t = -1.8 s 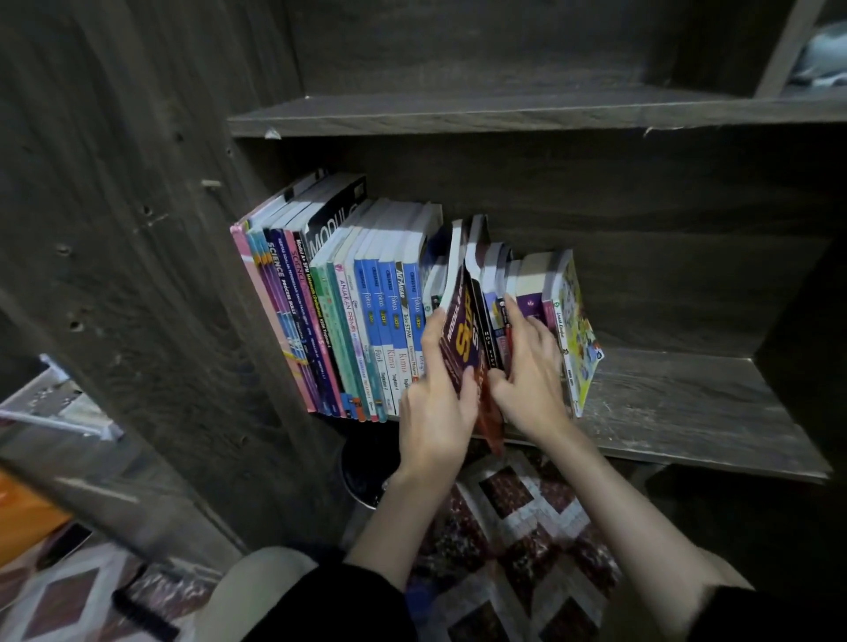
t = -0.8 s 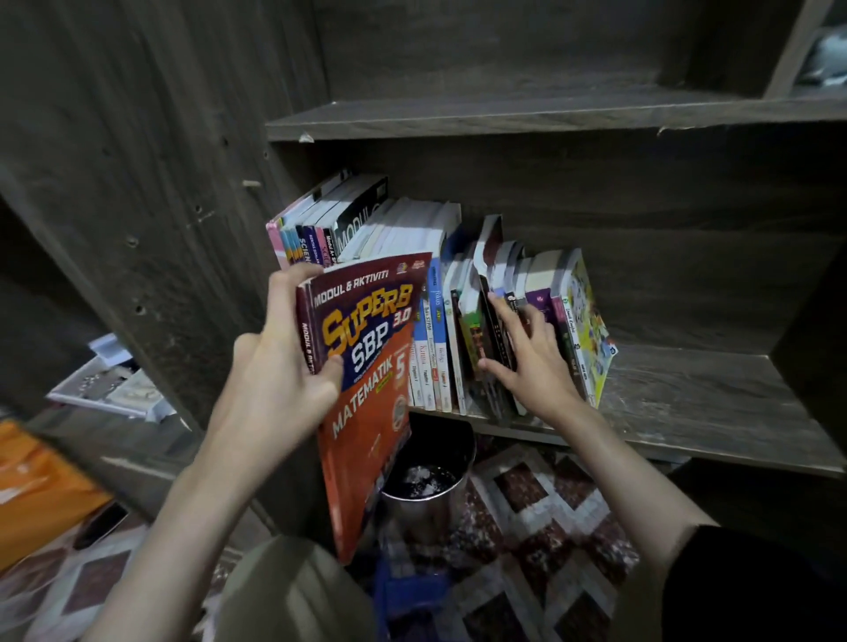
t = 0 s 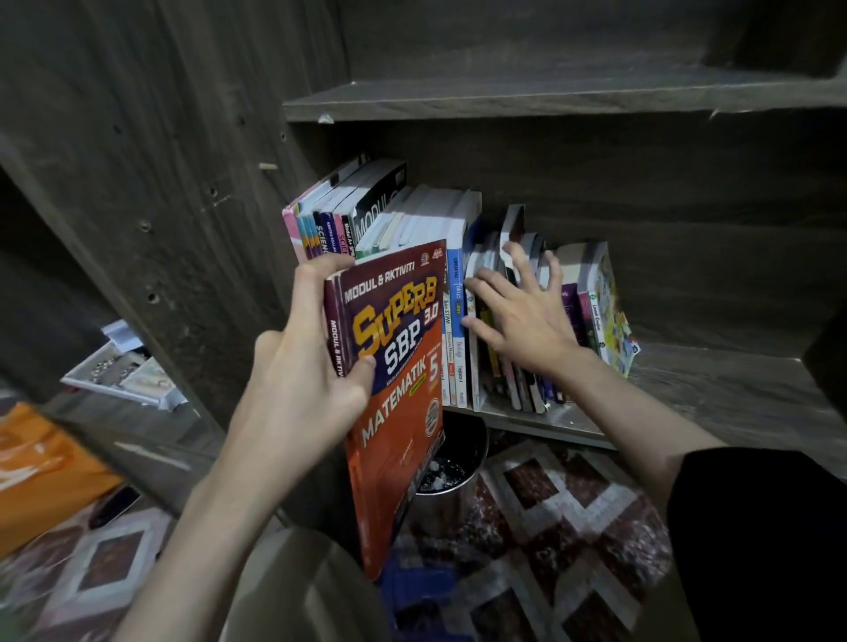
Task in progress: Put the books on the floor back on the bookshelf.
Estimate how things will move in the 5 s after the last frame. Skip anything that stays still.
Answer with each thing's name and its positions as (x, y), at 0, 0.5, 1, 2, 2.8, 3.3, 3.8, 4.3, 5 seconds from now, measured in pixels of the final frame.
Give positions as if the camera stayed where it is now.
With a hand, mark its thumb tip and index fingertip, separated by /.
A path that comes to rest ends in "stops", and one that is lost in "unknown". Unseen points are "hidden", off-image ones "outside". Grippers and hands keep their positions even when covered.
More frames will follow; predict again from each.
orange Superb SBP Matematik workbook: (393, 387) (446, 352) (469, 314) (469, 314) (476, 307) stops
black Hot Tips book: (511, 245) (548, 247) (524, 245) (526, 245) (534, 281) (534, 281) (530, 292) (535, 328) (524, 362)
left hand: (380, 357)/(369, 268) (436, 310)/(419, 208) (464, 261)/(465, 177) (511, 412)/(464, 347) (501, 372)/(495, 330) (513, 309)/(518, 238) (536, 350)/(530, 285) (534, 348)/(512, 296) (507, 380)/(490, 301)
right hand: (464, 317)/(472, 284) (508, 314)/(515, 294) (486, 304)/(494, 290) (484, 310)/(493, 294) (547, 332)/(535, 289) (546, 338)/(545, 265) (547, 340)/(538, 271) stops

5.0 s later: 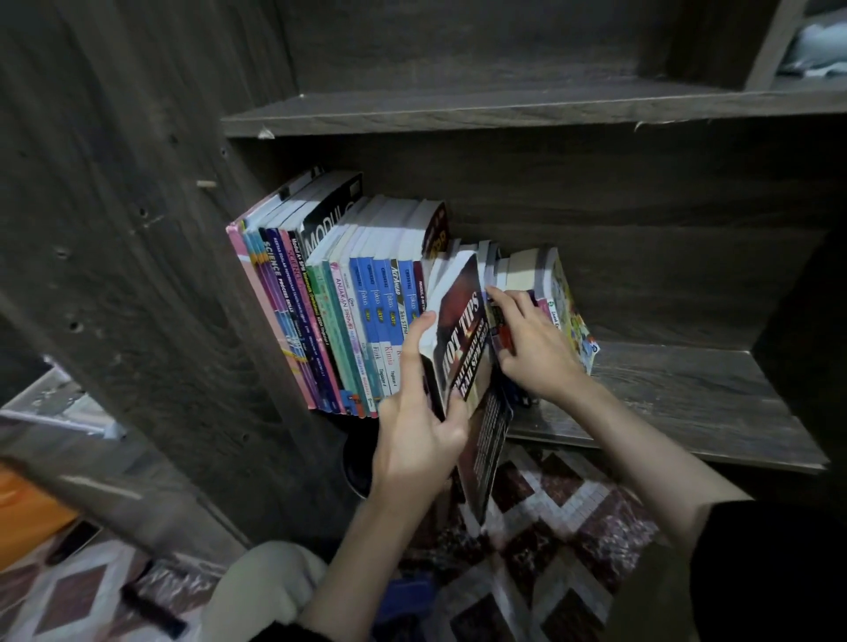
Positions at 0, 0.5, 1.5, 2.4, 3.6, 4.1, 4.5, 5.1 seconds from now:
black Hot Tips book: (468, 373) (394, 405) (437, 323) (438, 327) (445, 276) stops
left hand: (458, 390)/(433, 314) (393, 405)/(378, 317) (433, 302)/(420, 199) (447, 336)/(411, 259) (440, 370)/(397, 303) (457, 370)/(429, 288) (458, 364)/(428, 289) (487, 349)/(464, 273)
right hand: (500, 344)/(490, 282) (439, 335)/(427, 267) (459, 328)/(457, 291) (448, 330)/(447, 288) (500, 376)/(514, 343) (454, 420)/(485, 383) (499, 404)/(488, 382) (558, 328)/(544, 354)

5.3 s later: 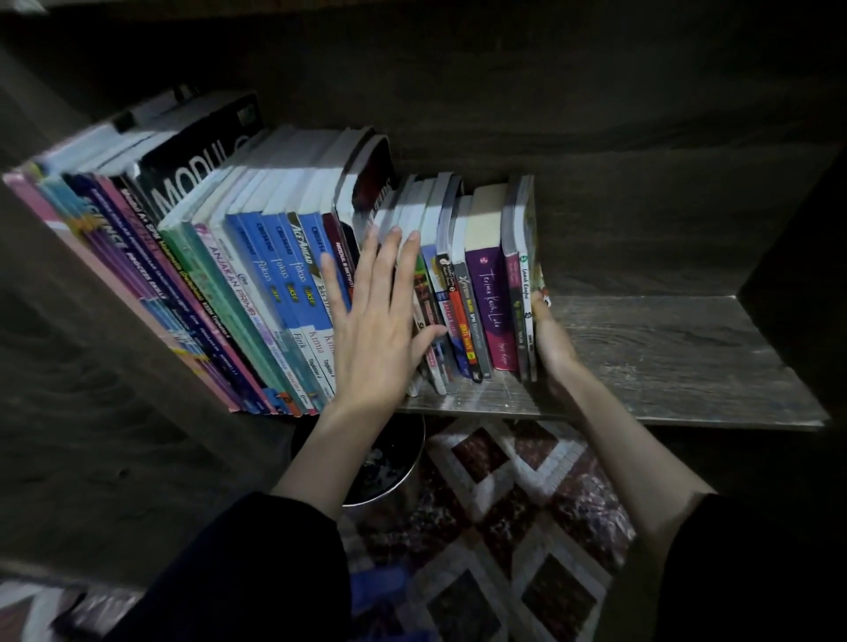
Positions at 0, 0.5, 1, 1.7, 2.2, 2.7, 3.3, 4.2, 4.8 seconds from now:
thin comic with yellow and grey spine: (398, 324) (398, 324) (398, 324) (396, 327) (394, 307) (403, 391) (488, 429) (491, 264) (480, 314)
left hand: (442, 318)/(400, 226) (390, 317)/(379, 259) (398, 302)/(373, 218) (387, 344)/(373, 262) (399, 326)/(373, 254) (396, 367)/(378, 285) (478, 395)/(474, 307) (491, 277)/(469, 219) (484, 285)/(450, 205)
right hand: (533, 277)/(512, 313) (478, 233)/(469, 196) (414, 283)/(398, 223) (435, 291)/(399, 226) (444, 293)/(399, 227) (478, 289)/(454, 233) (519, 289)/(494, 234) (540, 292)/(514, 238) (508, 290)/(478, 235)

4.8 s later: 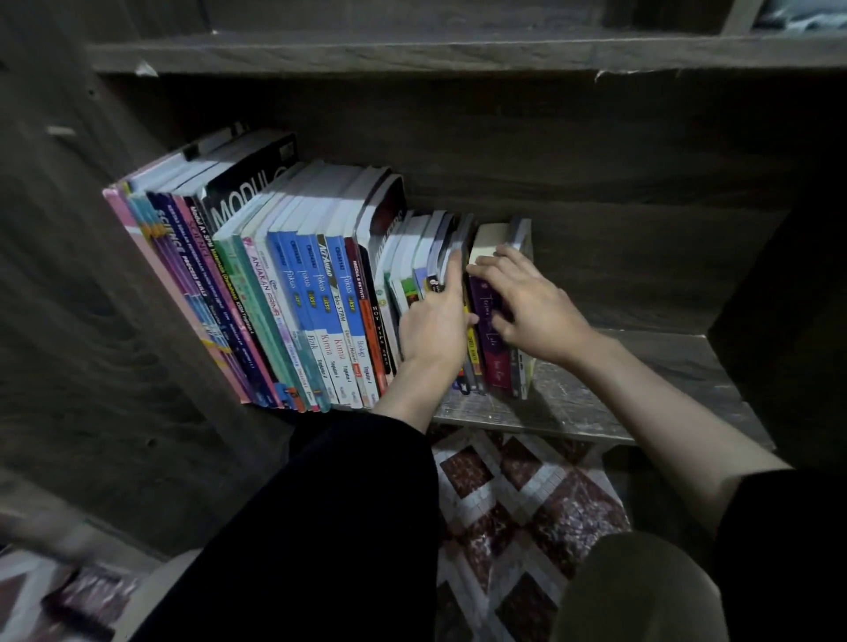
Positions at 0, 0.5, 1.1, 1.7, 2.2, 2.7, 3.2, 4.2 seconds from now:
thin comic with green and grey spine: hidden hidden (394, 299) (393, 305) (389, 316) (400, 351) (418, 389) (486, 299)
left hand: (475, 306)/(450, 237) (410, 317)/(380, 258) (390, 325)/(390, 256) (389, 324)/(385, 256) (407, 316)/(388, 280) (401, 340)/(386, 277) (411, 346)/(413, 254) (482, 295)/(473, 246)
right hand: (495, 312)/(473, 263) (484, 312)/(466, 262) (485, 314)/(466, 262) (483, 315)/(466, 264) (484, 315)/(467, 264) (485, 314)/(468, 263) (492, 314)/(480, 268) (513, 314)/(500, 272)

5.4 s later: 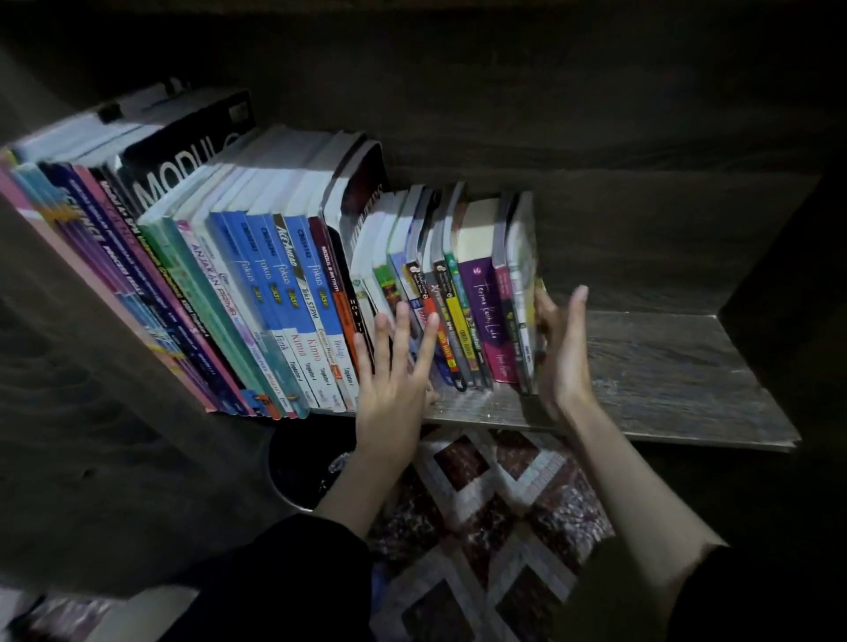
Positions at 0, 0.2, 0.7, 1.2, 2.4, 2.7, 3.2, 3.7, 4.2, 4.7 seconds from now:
thin book with blue-grey illustrated cover: (446, 324) (446, 324) (446, 324) (446, 324) (446, 324) (446, 324) (446, 324) (446, 324) (446, 324) (426, 261)
left hand: (430, 396)/(421, 310) (414, 380)/(426, 307) (389, 366)/(412, 309) (386, 377)/(340, 285) (400, 352)/(353, 284) (393, 350)/(354, 288) (405, 351)/(397, 303) (417, 333)/(421, 339) (425, 329)/(426, 294) (445, 306)/(429, 242)
right hand: (566, 285)/(532, 288) (533, 296)/(531, 297) (510, 297)/(499, 300) (460, 334)/(460, 307) (390, 407)/(415, 363) (401, 415)/(414, 372) (418, 361)/(409, 338) (445, 364)/(439, 344) (463, 360)/(452, 331) (469, 296)/(467, 239)

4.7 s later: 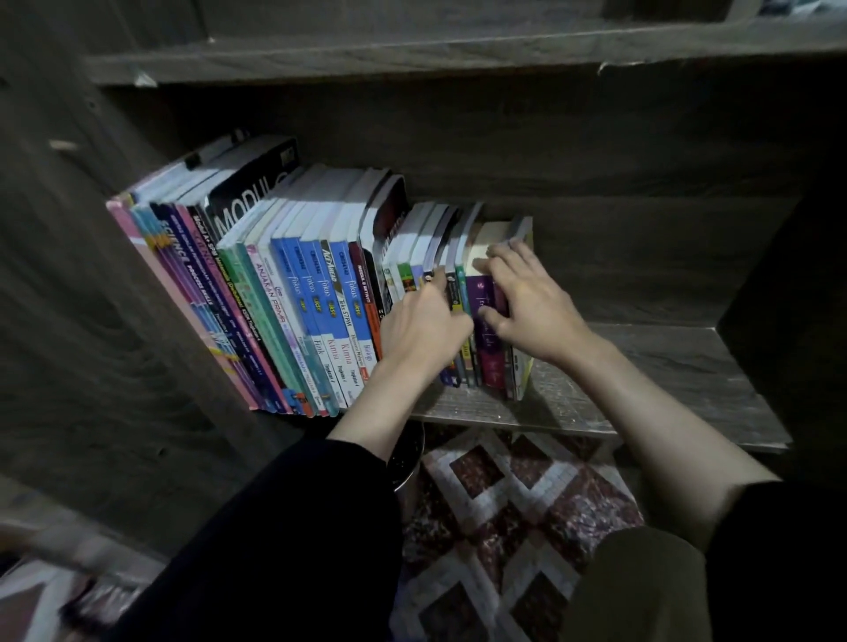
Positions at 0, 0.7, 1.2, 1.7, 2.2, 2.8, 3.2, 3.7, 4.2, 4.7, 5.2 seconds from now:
thin book with blue-grey illustrated cover: (442, 275) (442, 307) (471, 319) (530, 259) (511, 313) (497, 255) (497, 255) (497, 255) (497, 255) (497, 255) hidden
thin book with pink spine and dark cover: (510, 364) (510, 364) (530, 328) (532, 330) (534, 324) (509, 319) (508, 329) (506, 305) (508, 305) (511, 371) (394, 396)
left hand: (459, 314)/(445, 261) (456, 334)/(420, 270) (445, 304)/(433, 213) (514, 249)/(512, 191) (508, 327)/(491, 242) (476, 339)/(471, 249) (468, 337)/(445, 251) (498, 323)/(502, 259) (516, 318)/(494, 263) (512, 345)/(496, 283) (377, 344)/(362, 296)
right hand: (479, 307)/(478, 258) (487, 308)/(482, 248) (519, 313)/(520, 253) (520, 315)/(520, 253) (519, 316)/(520, 252) (499, 316)/(495, 253) (504, 310)/(536, 232) (497, 335)/(517, 252) (510, 363)/(524, 256) (507, 357)/(523, 253) (471, 308)/(443, 222)

